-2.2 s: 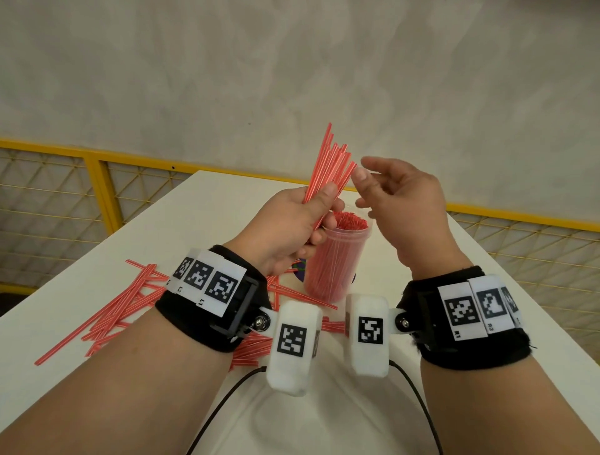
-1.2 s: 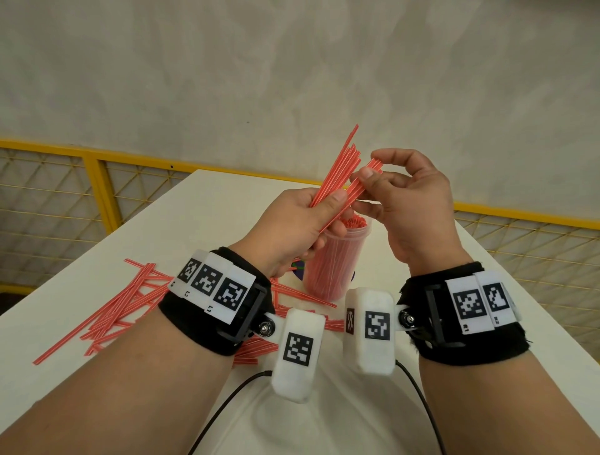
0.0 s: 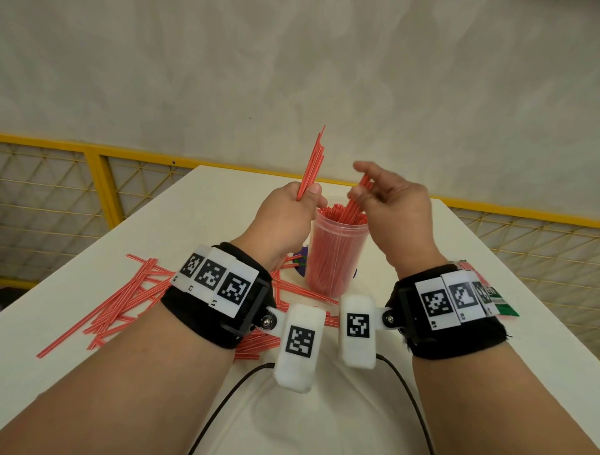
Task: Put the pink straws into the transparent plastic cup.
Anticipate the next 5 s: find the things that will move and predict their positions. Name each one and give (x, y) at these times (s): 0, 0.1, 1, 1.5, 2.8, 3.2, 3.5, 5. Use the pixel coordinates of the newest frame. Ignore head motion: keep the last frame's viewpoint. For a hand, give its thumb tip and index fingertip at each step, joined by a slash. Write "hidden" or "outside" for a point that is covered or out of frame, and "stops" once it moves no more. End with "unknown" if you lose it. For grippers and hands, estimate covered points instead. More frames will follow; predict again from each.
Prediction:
bunch of pink straws: (308, 178) (307, 179) (311, 178) (331, 174) (344, 187) (314, 175) stops
left hand: (315, 178)/(327, 201) (314, 179)/(326, 201) (321, 173)/(329, 198) (334, 178)/(346, 195) (343, 185)/(357, 193) (317, 174)/(330, 192) (315, 175)/(330, 194) (321, 181)/(336, 199)
right hand: (353, 188)/(351, 161) (343, 197)/(339, 172) (350, 205)/(338, 219) (364, 165)/(372, 153) (370, 166)/(378, 153) (401, 153)/(418, 137) (396, 162)/(403, 136) (389, 162)/(396, 146)

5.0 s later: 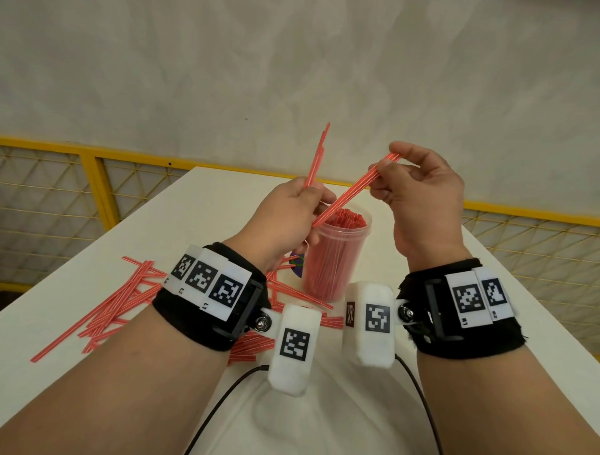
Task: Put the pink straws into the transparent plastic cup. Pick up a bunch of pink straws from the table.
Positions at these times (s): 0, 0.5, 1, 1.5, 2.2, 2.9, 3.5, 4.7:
bunch of pink straws: (311, 178) (300, 176) (301, 174) (318, 176) (344, 188) (377, 192) hidden hidden
left hand: (316, 181)/(331, 199) (304, 178)/(324, 195) (306, 176)/(324, 193) (324, 185)/(340, 202) (348, 212)/(338, 212) (350, 238)/(341, 215) (352, 243)/(323, 197) (341, 247)/(348, 203)
right hand: (384, 162)/(390, 146) (377, 172)/(371, 152) (358, 214)/(333, 222) (374, 173)/(362, 147) (375, 155)/(381, 151) (396, 161)/(399, 151) (357, 191)/(339, 186) (392, 221)/(353, 199)

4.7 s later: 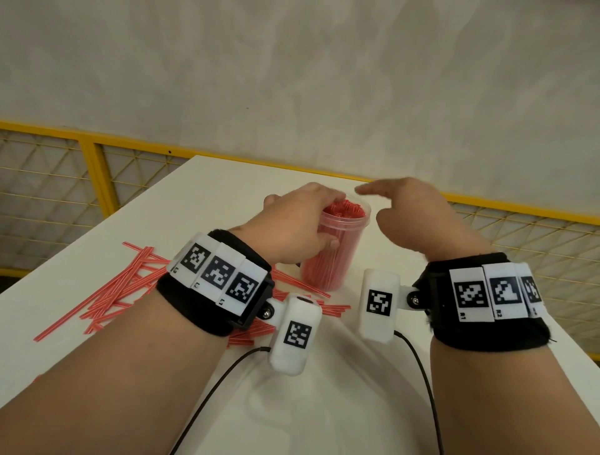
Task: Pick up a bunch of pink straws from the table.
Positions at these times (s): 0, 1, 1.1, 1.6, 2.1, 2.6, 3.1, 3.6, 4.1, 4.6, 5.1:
thick bunch of pink straws: hidden (205, 332) (207, 334) (255, 360) (249, 368) (257, 370) (274, 372) (272, 370) (277, 374) (285, 381) (286, 381)
left hand: (340, 236)/(348, 193) (119, 397)/(164, 313) (127, 391)/(171, 320) (187, 389)/(224, 353) (188, 415)/(221, 335) (211, 396)/(246, 354) (228, 392)/(258, 360) (200, 416)/(253, 333) (218, 393)/(254, 347) (222, 382)/(254, 337) (218, 432)/(258, 354)
right hand: (391, 213)/(353, 190) (247, 360)/(240, 309) (254, 349)/(241, 316) (317, 362)/(293, 358) (270, 415)/(296, 318) (263, 429)/(272, 316) (314, 394)/(270, 327) (328, 410)/(295, 335) (323, 397)/(292, 336) (323, 406)/(291, 330) (325, 414)/(281, 323)

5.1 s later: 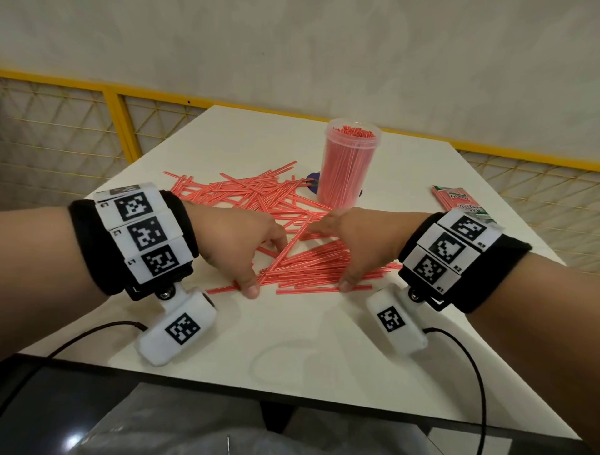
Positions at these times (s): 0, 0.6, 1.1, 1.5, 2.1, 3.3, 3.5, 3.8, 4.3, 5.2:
thick bunch of pink straws: (307, 267) (309, 265) (310, 267) (318, 265) (321, 268) (304, 265) (303, 268) (312, 267) (323, 266) (324, 267)
left hand: (258, 294)/(285, 250) (269, 284)/(294, 244) (266, 270)/(291, 243) (256, 244)/(273, 243) (279, 243)/(299, 248) (254, 283)/(264, 250) (256, 281)/(265, 257) (270, 255)/(279, 257) (262, 288)/(283, 241) (261, 282)/(287, 249)
right hand: (339, 289)/(302, 229) (341, 284)/(311, 218) (335, 277)/(314, 239) (387, 277)/(359, 235) (379, 253)/(346, 244) (311, 299)/(304, 224) (314, 300)/(305, 246) (323, 285)/(314, 247) (378, 300)/(352, 238) (418, 283)/(384, 247)

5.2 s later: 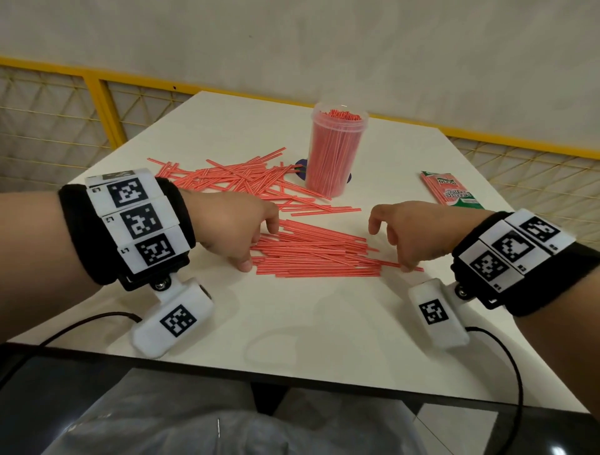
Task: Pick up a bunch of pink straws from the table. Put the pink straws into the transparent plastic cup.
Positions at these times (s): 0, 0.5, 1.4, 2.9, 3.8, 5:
thick bunch of pink straws: (311, 251) (314, 253) (320, 256) (307, 247) (323, 181) (329, 186)
left hand: (248, 267)/(274, 235) (256, 272)/(287, 230) (288, 281)/(306, 228) (292, 249)/(275, 247) (301, 164)/(299, 123) (304, 171)/(355, 133)
right hand: (404, 266)/(371, 231) (398, 271)/(369, 242) (407, 231)/(382, 215) (325, 248)/(311, 243) (317, 202)/(305, 193) (305, 184)/(303, 172)

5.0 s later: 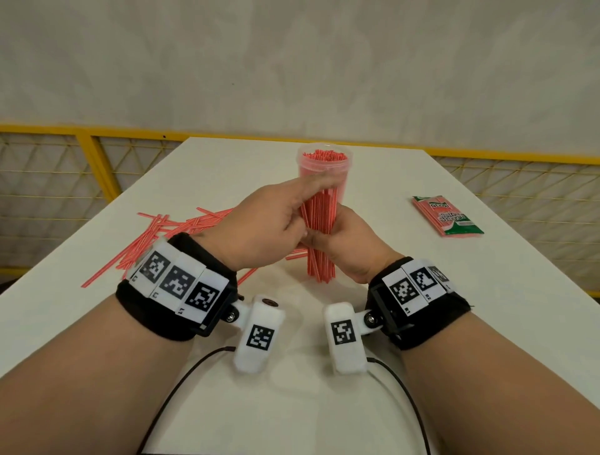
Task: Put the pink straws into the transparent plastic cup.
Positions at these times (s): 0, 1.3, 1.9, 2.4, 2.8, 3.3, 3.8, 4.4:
thick bunch of pink straws: (321, 230) (329, 118) (310, 129) (293, 129) (285, 127) (297, 129) (306, 126) (287, 123)
left hand: (293, 219)/(340, 177) (340, 130)/(336, 168) (324, 130)/(324, 144) (307, 124)/(309, 140) (297, 123)/(299, 142) (304, 125)/(309, 138) (316, 122)/(319, 131) (300, 121)/(301, 127)
right hand: (296, 229)/(293, 216) (312, 82)/(312, 89) (327, 106)/(334, 89) (350, 99)/(360, 81) (360, 97)/(371, 72) (333, 110)/(330, 106) (326, 107)/(334, 90) (371, 85)/(388, 63)

